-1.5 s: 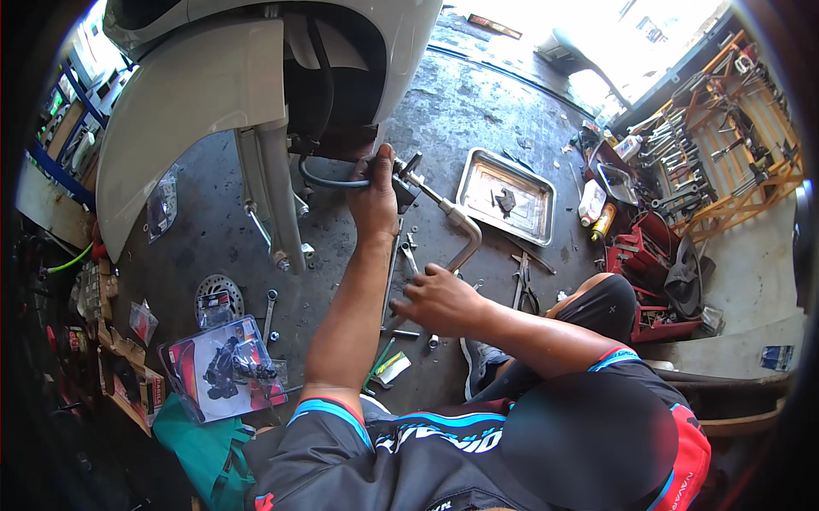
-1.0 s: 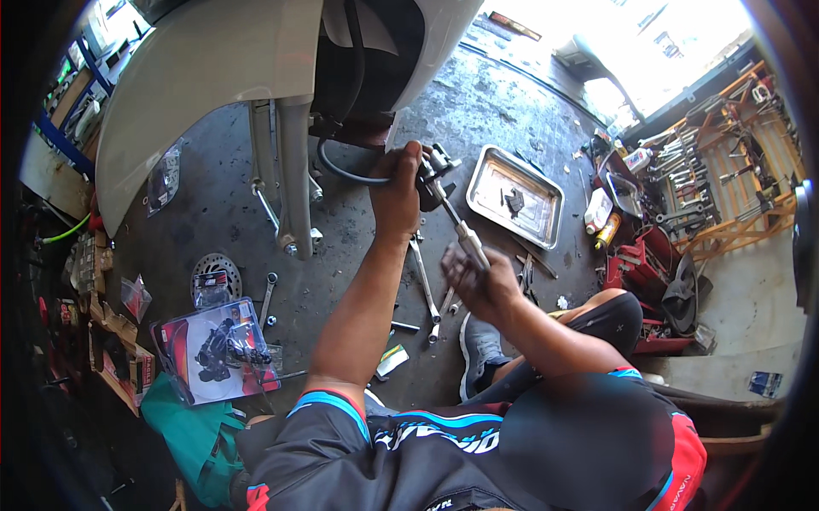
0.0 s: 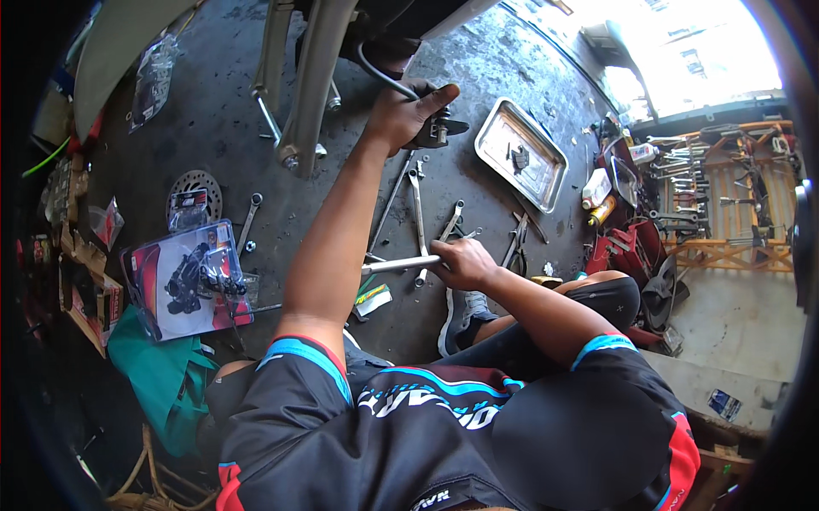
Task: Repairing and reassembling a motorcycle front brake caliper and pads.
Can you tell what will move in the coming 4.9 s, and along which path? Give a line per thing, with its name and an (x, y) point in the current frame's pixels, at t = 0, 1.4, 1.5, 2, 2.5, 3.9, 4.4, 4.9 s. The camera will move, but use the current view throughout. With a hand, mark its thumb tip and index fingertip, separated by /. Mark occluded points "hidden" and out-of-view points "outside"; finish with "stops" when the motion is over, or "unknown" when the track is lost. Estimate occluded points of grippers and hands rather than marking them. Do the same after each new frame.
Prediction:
black brake caliper on hose: (433, 124) (436, 96) (436, 103) (453, 132) (457, 134) (455, 133) (467, 129) (471, 127)
L-shaped socket wrench: (412, 263) (432, 269) stops
worn grey caliper bracket: (443, 128) hidden hidden (474, 133) (472, 148) hidden (470, 148) (479, 146)
left hand: (457, 94)/(442, 107) (449, 78)/(434, 86) (448, 77)/(437, 95) (450, 78)/(461, 104) (455, 78)/(462, 106) (443, 76)/(453, 112) (418, 67)/(451, 103) (436, 66)/(463, 103)
right hand: (437, 270)/(444, 258) (453, 134)/(456, 135) (452, 151)/(454, 149) (486, 153)/(496, 140) (454, 166)/(473, 134) (464, 175)/(454, 151) (471, 176)/(512, 145) (491, 155)/(491, 137)

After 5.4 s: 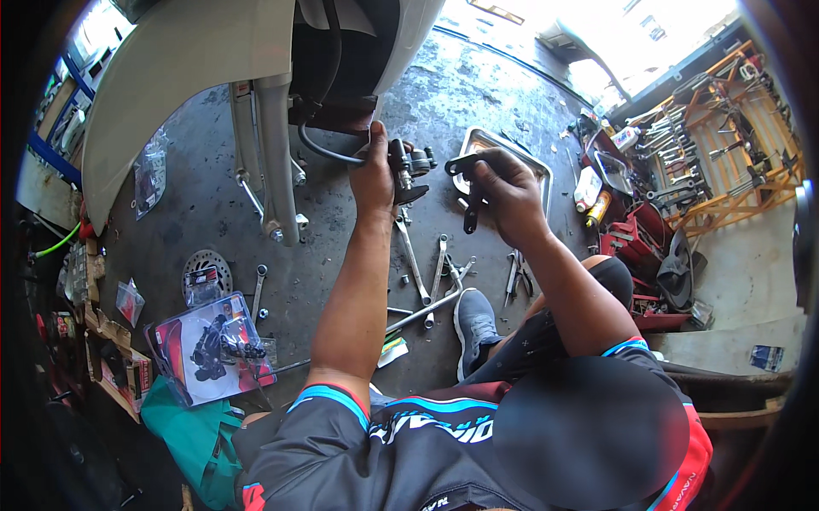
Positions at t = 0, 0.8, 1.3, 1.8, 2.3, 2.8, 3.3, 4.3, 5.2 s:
black brake caliper on hose: (407, 170) (404, 158) (400, 152) (399, 155) (403, 155) stops
worn grey caliper bracket: (471, 181) (449, 180) (446, 177) (441, 180) (448, 183) (450, 181) (443, 185) (441, 181) (447, 177)
left hand: (374, 123)/(400, 143) (352, 130)/(389, 137) (345, 136)/(390, 144) (343, 138)/(389, 150) (350, 132)/(394, 146) (348, 137)/(397, 138) (354, 136)/(394, 146) stops
right hand: (476, 166)/(468, 165) (421, 186)/(430, 172) (419, 182)/(428, 172) (414, 182)/(425, 174) (428, 186)/(436, 180) (424, 185)/(434, 180) (424, 181)/(440, 180) (418, 180)/(424, 166) (420, 173)/(430, 162)

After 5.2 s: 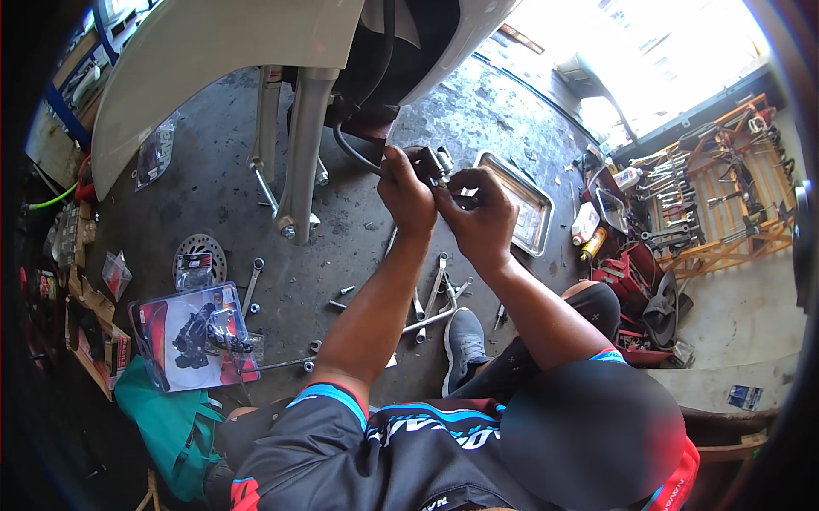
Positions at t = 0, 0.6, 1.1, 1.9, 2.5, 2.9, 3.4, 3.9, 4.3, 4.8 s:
black brake caliper on hose: (430, 166) (419, 178) (389, 195) (297, 192) (335, 190) stops
worn grey caliper bracket: (468, 199) (459, 197) (525, 250) (506, 218) (471, 200) (458, 198) (428, 213) (374, 252) (330, 387) (262, 460)
metal caliper slide pin: hidden hidden hidden hidden hidden (442, 194) (413, 200) (366, 238) (324, 377) (229, 442)
left hand: (387, 148)/(421, 156) (386, 141)/(413, 166) (382, 150)/(379, 171) (334, 168)/(302, 192) (403, 206)/(381, 192) (438, 207)/(434, 204) (426, 210)/(419, 202) (375, 243)/(371, 241) (333, 378)/(324, 372) (245, 453)/(239, 432)
right hand: (443, 191)/(454, 182) (430, 204)/(440, 187) (519, 193)/(513, 183) (508, 197)/(494, 198) (479, 181)/(474, 180) (483, 197)/(473, 190) (451, 234)/(452, 224) (411, 223)/(410, 222) (405, 284)/(411, 276) (467, 248)/(467, 240)

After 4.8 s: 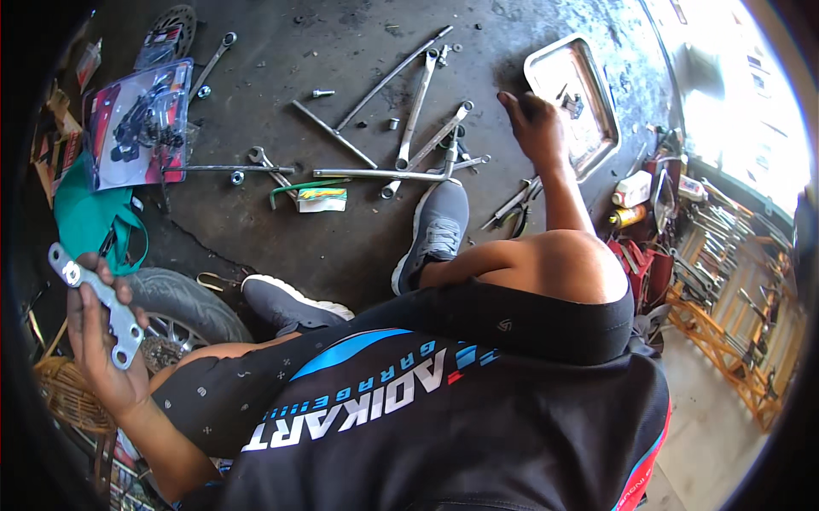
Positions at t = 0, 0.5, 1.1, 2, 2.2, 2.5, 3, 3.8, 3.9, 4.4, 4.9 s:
worn grey caliper bracket: (102, 301) (114, 260) (68, 328) hidden (74, 425) (64, 395) (245, 421) (176, 423) (149, 404) (102, 383) (158, 242)
small combination wrench: hidden hidden (212, 85) (83, 441) hidden hidden hidden hidden hidden (120, 383) (157, 190)
metal caliper slide pin: (72, 272) (106, 225) (64, 309) hidden hidden (126, 416) (237, 404) (168, 406) (144, 393) (101, 375) (128, 210)
left hand: (82, 291)/(91, 257) (109, 254)/(120, 230) unknown
right hand: (513, 115)/(518, 107) (501, 165)/(494, 154) (214, 93)/(213, 97) (97, 454)/(91, 441) (97, 447)/(89, 434) (88, 383)/(72, 377) (271, 450)/(214, 452) (198, 423)/(158, 420) (177, 413)/(142, 411) (171, 396)/(107, 387) (251, 223)/(162, 222)

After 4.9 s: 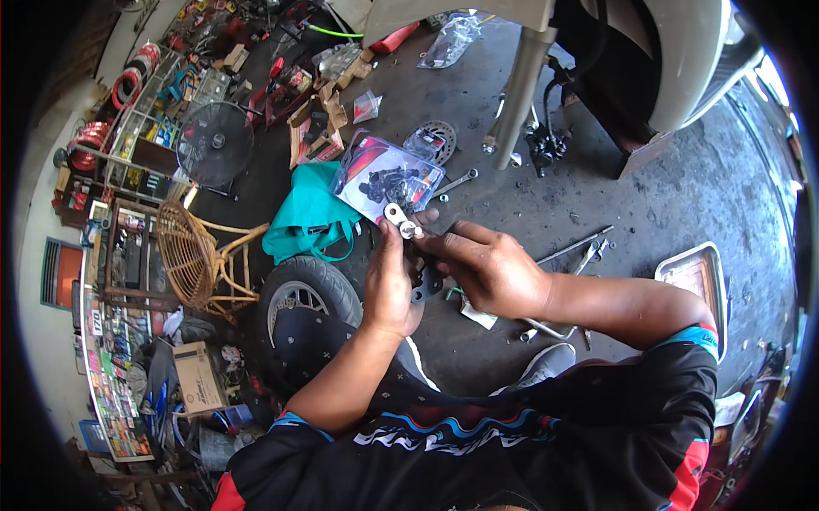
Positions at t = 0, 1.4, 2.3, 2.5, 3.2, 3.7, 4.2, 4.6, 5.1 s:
worn grey caliper bracket: (413, 250) (506, 207) (504, 202) (505, 202) (521, 229) (651, 298) (660, 295) (667, 292) (676, 288)
small combination wrench: (431, 235) (548, 188) (559, 190) (549, 195) (616, 212) (694, 326) (678, 293) (677, 307) (674, 322)
clear plastic parts bag: (417, 197) (417, 197) (417, 197) (417, 197) (417, 197) (417, 197) (417, 197) (401, 195) (386, 193)
glossy black caliper bracket: (405, 205) (405, 205) (405, 205) (405, 205) (405, 205) (405, 205) (405, 205) (395, 197) (386, 189)
metal caliper slide pin: (411, 231) (522, 209) (517, 208) (517, 210) (580, 224) (720, 313) hidden hidden hidden
left hand: (379, 222)/(429, 213) (504, 198)/(517, 193) (501, 198)/(519, 195) (500, 196)/(516, 192) (517, 204)/(537, 205) (654, 299)/(654, 293) (633, 281)/(637, 265) (422, 197)/(389, 194) (405, 185)/(387, 175)
right hand: (452, 269)/(428, 245) (528, 193)/(531, 214) (522, 204)/(534, 209) (522, 208)/(530, 220) (592, 222)/(585, 220) (719, 321)/(716, 310) (694, 283)/(689, 274) (666, 287)/(661, 285) (685, 303)/(687, 301)

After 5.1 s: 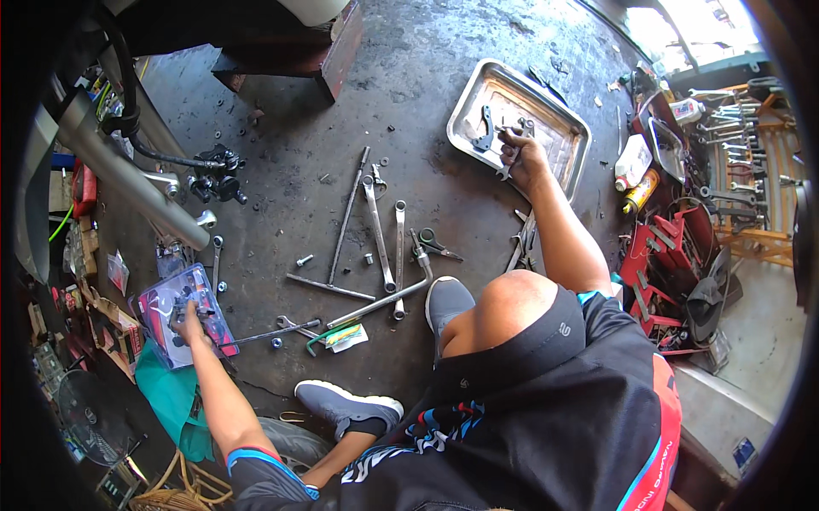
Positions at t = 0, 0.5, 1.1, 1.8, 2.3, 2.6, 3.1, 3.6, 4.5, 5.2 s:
small combination wrench: (514, 156) (485, 181) (418, 237) (419, 224) (449, 204) stops
clear plastic parts bag: (195, 319) (190, 326) (323, 258) (253, 271) stops
glossy black caliper bracket: (189, 319) (184, 326) (334, 252) (396, 222) (326, 210) (264, 205) (242, 218) (261, 214) (212, 236) (213, 244)
left hand: (194, 302)/(179, 308) (174, 312)/(158, 329) (368, 259)/(264, 272) (412, 261)/(372, 204) (321, 214)/(316, 191) (277, 213)/(265, 194) (236, 229)/(233, 196) (283, 246)/(262, 227) (230, 248)/(211, 240) (229, 253)/(210, 241)
right hand: (509, 131)/(508, 127) (495, 141)/(501, 137) (407, 242)/(360, 220) (390, 223)/(386, 223) (456, 212)/(454, 192) (416, 197)/(415, 182) (298, 237)/(287, 212) (278, 205)/(247, 174) (322, 207)/(305, 184) (439, 133)/(439, 133)

